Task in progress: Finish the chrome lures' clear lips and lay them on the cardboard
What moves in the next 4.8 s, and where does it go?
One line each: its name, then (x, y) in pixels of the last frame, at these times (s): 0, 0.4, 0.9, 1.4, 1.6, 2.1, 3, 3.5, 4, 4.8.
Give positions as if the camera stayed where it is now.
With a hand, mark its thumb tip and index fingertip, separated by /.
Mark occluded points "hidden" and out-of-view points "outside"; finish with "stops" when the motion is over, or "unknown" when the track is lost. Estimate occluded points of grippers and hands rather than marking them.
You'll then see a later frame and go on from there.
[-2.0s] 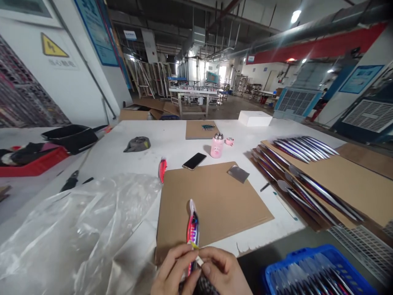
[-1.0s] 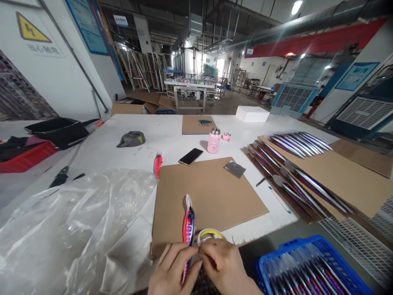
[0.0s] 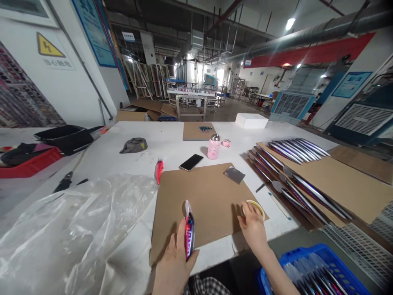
chrome lure with clear lip: (189, 235) (190, 269) (190, 268) (189, 270) (189, 270) (189, 271) (190, 271) (190, 270) (189, 271) (190, 262)
right hand: (240, 214)/(237, 203) (194, 233)/(185, 227) (196, 238)/(186, 230) (196, 239)/(190, 245) (196, 238)/(190, 244) (195, 237)/(190, 243) (195, 237)/(190, 243) (195, 236)/(187, 230) (195, 231)/(189, 236) (194, 235)/(191, 243)

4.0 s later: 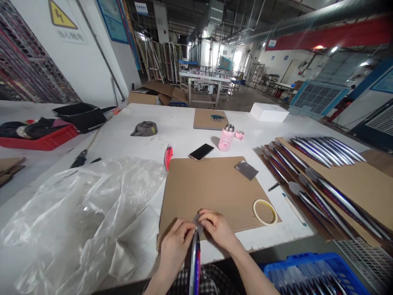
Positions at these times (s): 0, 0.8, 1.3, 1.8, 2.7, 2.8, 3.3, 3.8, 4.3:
chrome lure with clear lip: (195, 262) (196, 253) hidden hidden (188, 255) (187, 256) (191, 257) (189, 259) (187, 260)
white cloth: (138, 242) (138, 242) (138, 242) (166, 223) (189, 231) (189, 231) (192, 224) (191, 232) (192, 223)
left hand: (192, 227)/(195, 231) (195, 265)/(194, 234) unknown
right hand: (202, 224)/(197, 227) (201, 227)/(198, 234) (178, 213)/(173, 206) (180, 214)/(178, 215) (195, 239)/(194, 239) (193, 239)/(190, 235) (197, 225)/(197, 235) (198, 233)/(199, 243) (200, 213)/(200, 221)

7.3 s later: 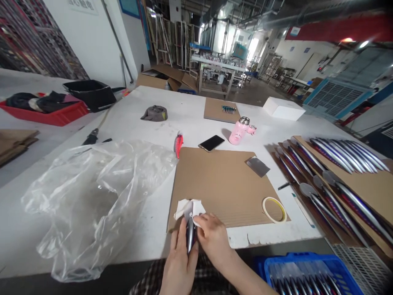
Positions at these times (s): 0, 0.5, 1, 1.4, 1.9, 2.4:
chrome lure with clear lip: (190, 234) (192, 231) (192, 232) (188, 235) (191, 241) (195, 245)
white cloth: (194, 210) (196, 211) (199, 210) (200, 215) (204, 223) (209, 236)
left hand: (190, 239)/(184, 217) (191, 238)/(186, 217) (192, 239)/(187, 218) (190, 241)/(183, 221) (191, 246)/(185, 224) (194, 250)/(190, 228)
right hand: (203, 226)/(193, 229) (202, 235)/(195, 236) (203, 224)/(193, 223) (202, 238)/(194, 239) (202, 231)/(199, 235) (206, 223)/(203, 229)

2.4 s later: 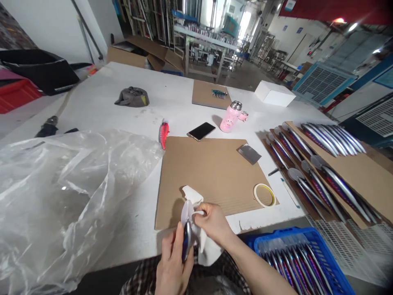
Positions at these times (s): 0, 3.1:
chrome lure with clear lip: (186, 240) (181, 183)
roll of masking tape: (264, 195) (226, 217)
white cloth: (200, 229) (145, 229)
left hand: (186, 244)/(180, 223) (210, 243)/(210, 238)
right hand: (198, 216)/(194, 222) (219, 227)/(211, 228)

